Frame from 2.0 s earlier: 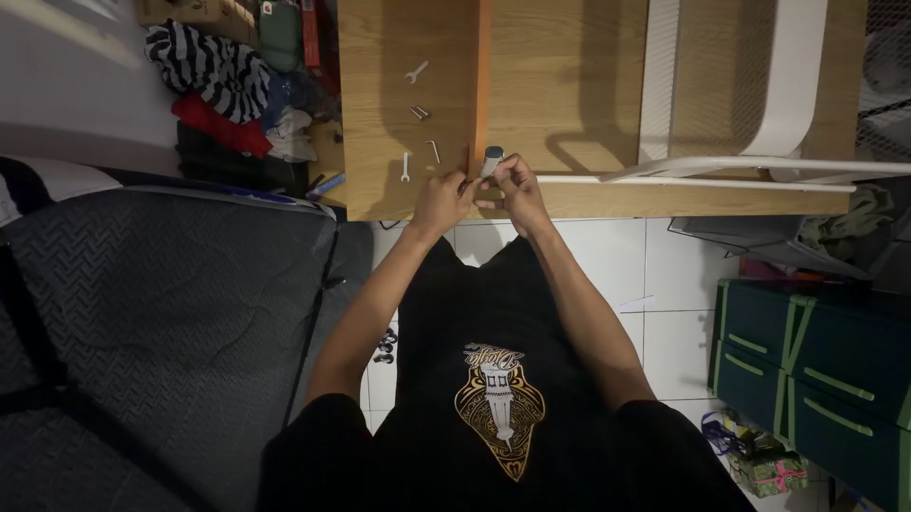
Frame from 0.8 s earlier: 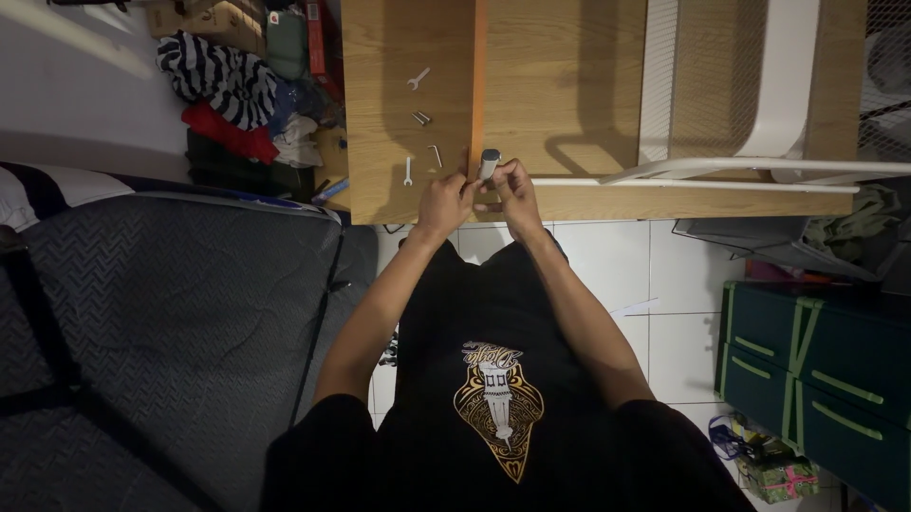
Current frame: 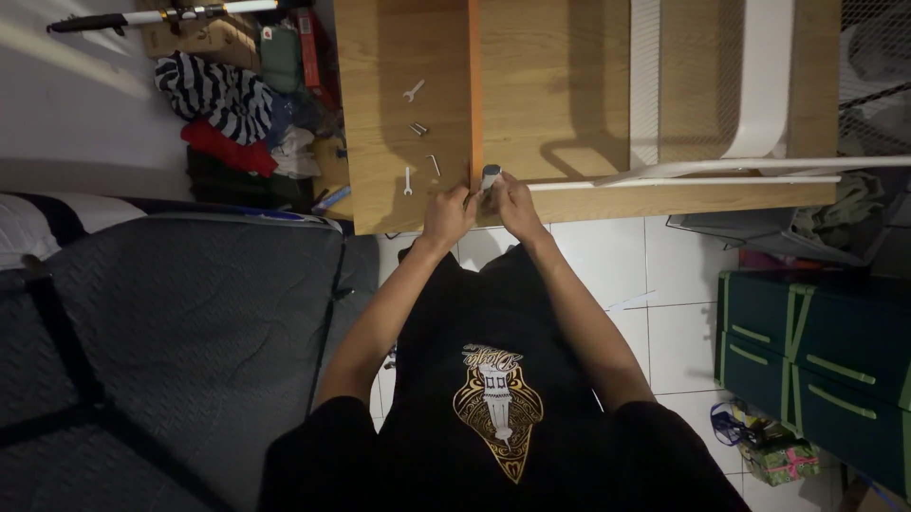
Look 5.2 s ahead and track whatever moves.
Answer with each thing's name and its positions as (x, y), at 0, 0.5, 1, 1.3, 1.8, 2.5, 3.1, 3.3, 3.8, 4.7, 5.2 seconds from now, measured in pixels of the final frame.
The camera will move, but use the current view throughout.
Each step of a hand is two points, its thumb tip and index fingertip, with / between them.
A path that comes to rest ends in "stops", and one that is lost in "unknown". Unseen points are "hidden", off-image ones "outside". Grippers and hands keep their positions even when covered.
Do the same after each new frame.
white metal cart frame with mesh baskets: (707, 94) (702, 68) (699, 73) (697, 79) (693, 86) (696, 85) (705, 66) (703, 64) (700, 70) (742, 63) (759, 45)
brown wooden top panel: (475, 92) (468, 65) (471, 72) (473, 84) (474, 94) (474, 96) (471, 70) (468, 65) (471, 64) (490, 55) (519, 108)
left hand: (479, 194)/(473, 194) (477, 192)/(467, 194) (479, 193)/(471, 188) (480, 194)/(469, 194) (482, 197)/(470, 199) (481, 197)/(471, 184) (480, 199)/(474, 187) (481, 197)/(474, 192) (481, 200)/(478, 193) (475, 194)/(487, 186) (471, 107)/(468, 91)
right hand: (497, 175)/(482, 190) (494, 172)/(482, 176) (495, 180)/(494, 181) (500, 182)/(495, 194) (500, 181)/(497, 196) (496, 179)/(494, 194) (498, 186)/(495, 199) (497, 187)/(492, 190) (498, 187)/(491, 198) (488, 195)/(507, 170) (562, 239)/(573, 222)

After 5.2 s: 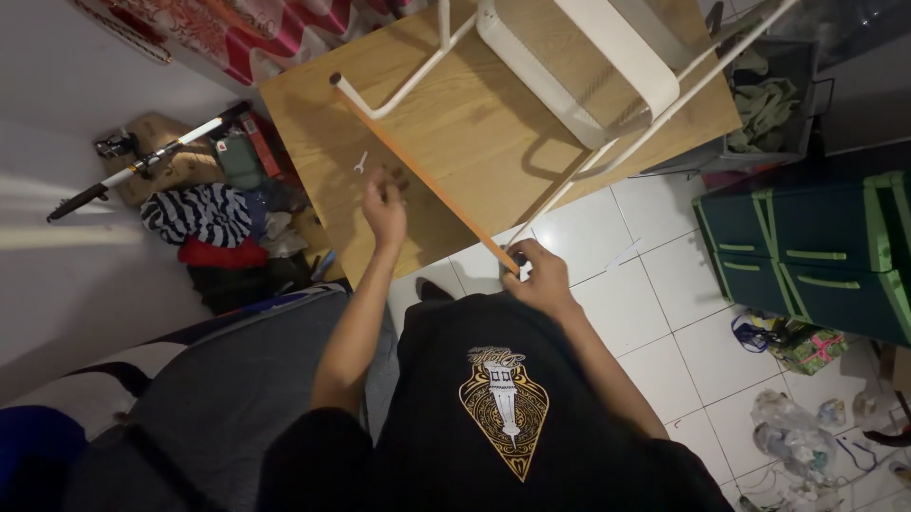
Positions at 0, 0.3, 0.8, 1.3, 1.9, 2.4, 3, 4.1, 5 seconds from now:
white metal cart frame with mesh baskets: (598, 60) (579, 60) (573, 50) (520, 102) (469, 180) (394, 237) (397, 205) (389, 195) (357, 272)
brown wooden top panel: (426, 178) (471, 214) (538, 245) (559, 265) (607, 250) (614, 221) (621, 121) (628, 90) (598, 157)
thin dark hex tool: hidden hidden hidden hidden hidden hidden hidden (624, 188) (491, 296)
left hand: (391, 181)/(383, 168) (367, 149)/(345, 141) (415, 209)/(401, 202) (435, 267)/(426, 265) (516, 303)/(503, 304) (573, 319)/(560, 310) (615, 225)/(599, 212) (625, 193)/(633, 168) (504, 290)/(489, 273)
right hand: (508, 273)/(511, 254) (558, 275)/(561, 262) (638, 258)/(635, 246) (669, 226)/(661, 215) (699, 166)/(692, 160) (668, 108)/(691, 68) (601, 149)/(618, 95) (641, 162)/(649, 123) (517, 290)/(512, 270)

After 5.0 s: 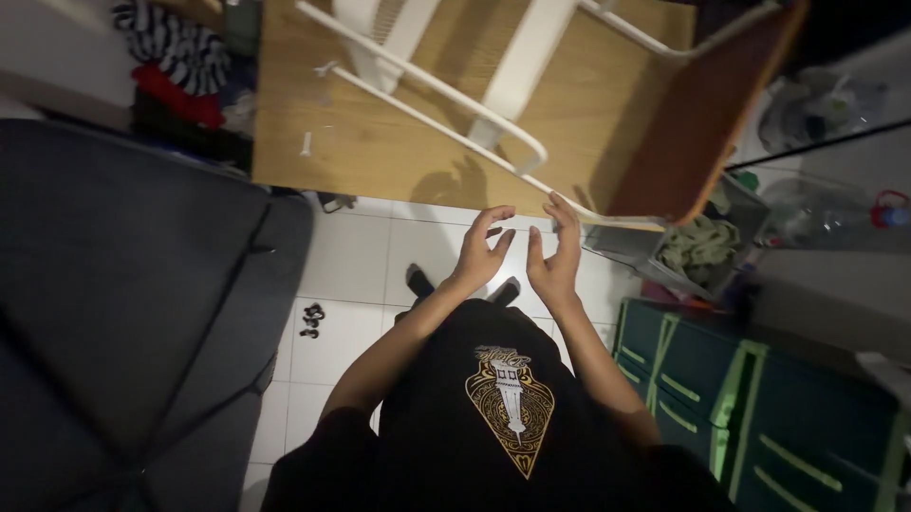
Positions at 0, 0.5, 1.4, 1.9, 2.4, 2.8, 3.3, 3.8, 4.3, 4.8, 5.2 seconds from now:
white metal cart frame with mesh baskets: (470, 64) (470, 64) (470, 64) outside (524, 8) (519, 6) (496, 3) (487, 20) (509, 45) (534, 74) (534, 74)
brown wooden top panel: (705, 121) (705, 121) (705, 121) (705, 116) (710, 117) (708, 112) (691, 101) (696, 107) (696, 156) (733, 215) (733, 215)
silver bolt: (320, 110) (320, 110) hidden hidden hidden hidden hidden hidden hidden hidden (570, 262)
thin dark hex tool: (498, 230) (451, 203) (420, 175) (463, 134) hidden hidden hidden hidden hidden (450, 223) hidden
left hand: (512, 232)/(511, 209) (409, 220)/(406, 208) (357, 141)/(361, 141) (360, 141)/(363, 135) (360, 136)/(361, 131) (350, 107)/(347, 105) (351, 94)/(350, 92) (363, 92)/(361, 91) (357, 102)/(359, 101) (429, 213)/(431, 211) (540, 280)/(546, 277)
right hand: (535, 230)/(546, 207) (439, 200)/(437, 188) (406, 177)/(398, 168) (473, 109)/(452, 110) (470, 147)/(455, 148) (449, 130)/(437, 132) (440, 141)/(427, 143) (421, 145)/(407, 144) (430, 136)/(414, 137) (463, 201)/(462, 200) (549, 278)/(536, 275)

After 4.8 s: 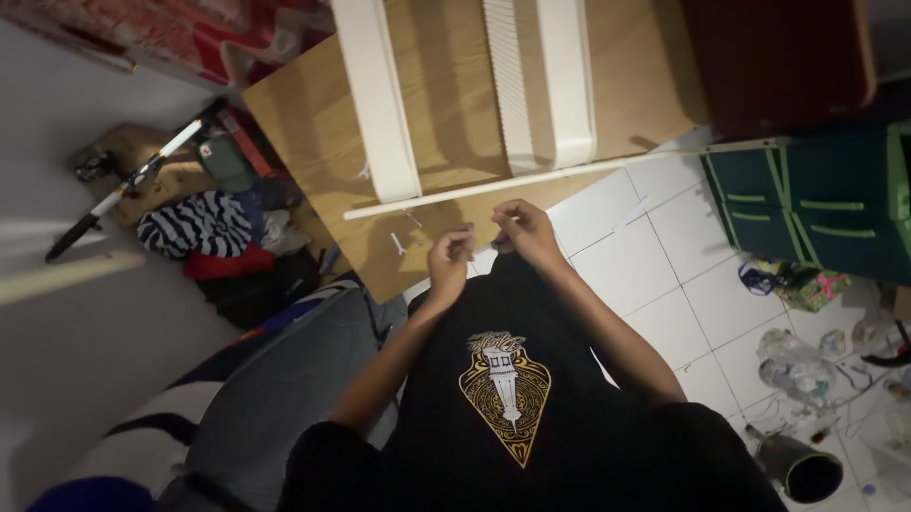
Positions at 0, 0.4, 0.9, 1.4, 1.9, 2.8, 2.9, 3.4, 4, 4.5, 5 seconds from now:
white metal cart frame with mesh baskets: (491, 92) (491, 92) (491, 92) (491, 92) (491, 92) (489, 111) (497, 110) (520, 113) (547, 150) (601, 154) (593, 152)
brown wooden top panel: (780, 60) (780, 60) (780, 60) (780, 60) (780, 60) (733, 42) (734, 43) (732, 49) (744, 71) (780, 67) (788, 68)
silver bolt: hidden hidden hidden hidden (646, 110) (664, 118) stops
silver bolt: hidden (622, 225) (653, 215) (684, 205) (712, 196) hidden hidden hidden hidden hidden hidden
thin dark hex tool: (498, 242) hidden hidden hidden hidden (625, 180) (625, 172) (641, 155) (637, 173) (653, 176) (654, 173)
left hand: (471, 239)/(471, 236) (617, 241)/(621, 235) (621, 166)/(620, 162) (585, 141)/(594, 136) (580, 124)/(581, 122) (634, 183)/(632, 168) (635, 178)/(637, 169) (646, 166)/(660, 149) (643, 180)/(638, 165) (678, 165)/(678, 153) (679, 159)/(681, 147)
right hand: (497, 215)/(494, 212) (621, 228)/(605, 229) (633, 182)/(617, 177) (644, 220)/(633, 217) (688, 193)/(703, 186) (683, 162)/(680, 155) (677, 162)/(673, 155) (670, 155)/(666, 143) (682, 171)/(698, 122) (704, 169)/(739, 104) (707, 163)/(740, 99)

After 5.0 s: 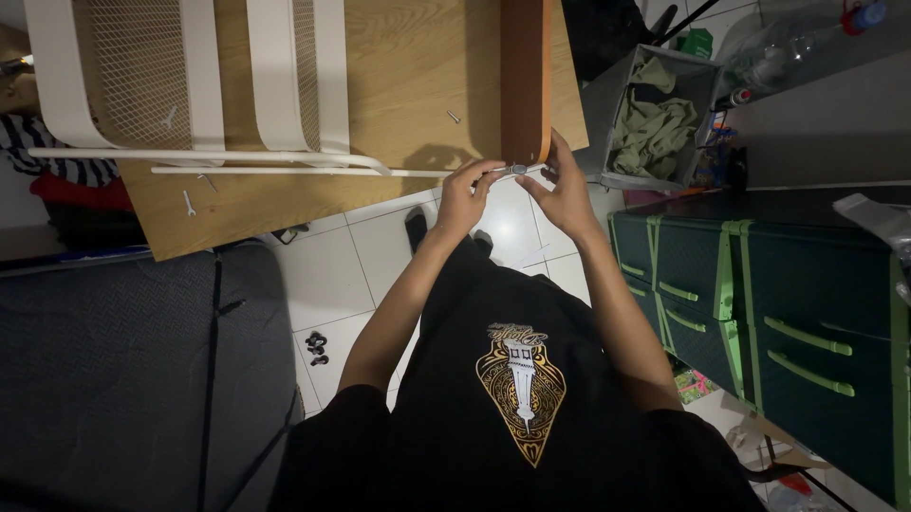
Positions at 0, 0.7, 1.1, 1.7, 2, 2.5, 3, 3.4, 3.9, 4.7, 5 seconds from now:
white metal cart frame with mesh baskets: (256, 82) (253, 90) (259, 84) (265, 68) (257, 66) (260, 70) (259, 68) (244, 71) (242, 82) (251, 91) (268, 98)
brown wooden top panel: (525, 80) (523, 92) (528, 86) (544, 76) (548, 77) (546, 79) (543, 83) (525, 81) (507, 89) (482, 74) (484, 71)
thin dark hex tool: (477, 183) hidden hidden (496, 175) (499, 172) (503, 167) (507, 162) (497, 170) hidden hidden hidden
left hand: (498, 174)/(501, 163) (493, 183)/(504, 169) (497, 180)/(507, 170) (517, 177)/(515, 164) (520, 177)/(521, 159) (527, 169)/(525, 152) (523, 163)/(523, 152) (510, 168)/(519, 154) (511, 166)/(510, 155) (525, 163)/(530, 155) (536, 164)/(544, 155)
right hand: (518, 181)/(546, 126) (520, 185)/(545, 128) (521, 184)/(544, 133) (535, 185)/(564, 109) (527, 183)/(533, 132) (531, 169)/(536, 139) (528, 169)/(538, 141) (526, 171)/(534, 146) (524, 168)/(531, 147) (537, 170)/(542, 147) (555, 170)/(560, 148)

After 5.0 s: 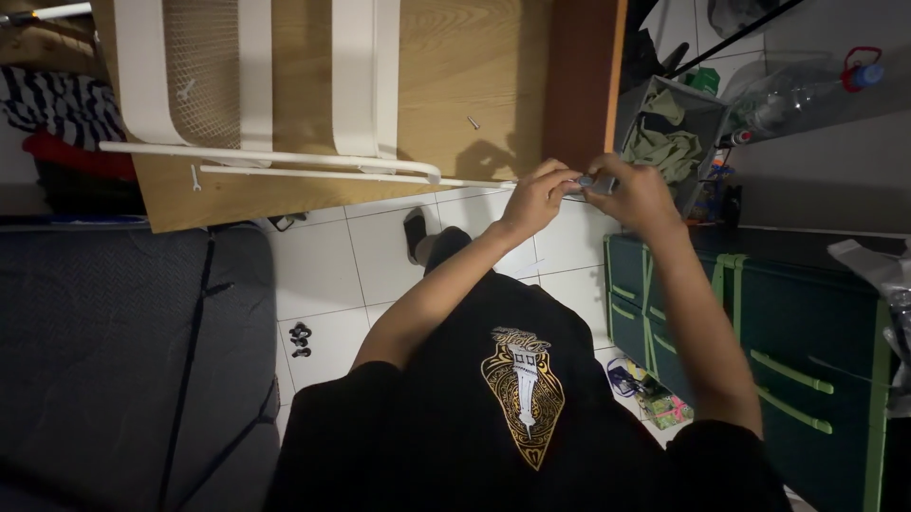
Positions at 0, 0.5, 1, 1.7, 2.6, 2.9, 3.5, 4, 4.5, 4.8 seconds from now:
white metal cart frame with mesh baskets: (320, 82) (320, 82) (320, 82) (328, 78) (328, 69) (329, 38) (325, 50) (332, 65) stops
brown wooden top panel: (584, 82) (580, 84) (582, 97) (586, 101) (590, 87) (601, 52) (592, 68) (593, 90) (589, 94) (587, 95)
left hand: (568, 183)/(578, 175) (565, 193)/(570, 184) (557, 186)/(568, 178) (566, 189)/(576, 174) (567, 200)/(571, 184) (569, 202)/(568, 185) (572, 199)/(569, 185) (576, 190)/(571, 175) stops
right hand: (587, 191)/(595, 170) (582, 199)/(591, 177) (579, 192)/(589, 176) (581, 197)/(590, 173) (595, 169)/(590, 167) (590, 163)/(619, 121) (589, 159)/(586, 164) (601, 160)/(599, 167) stops

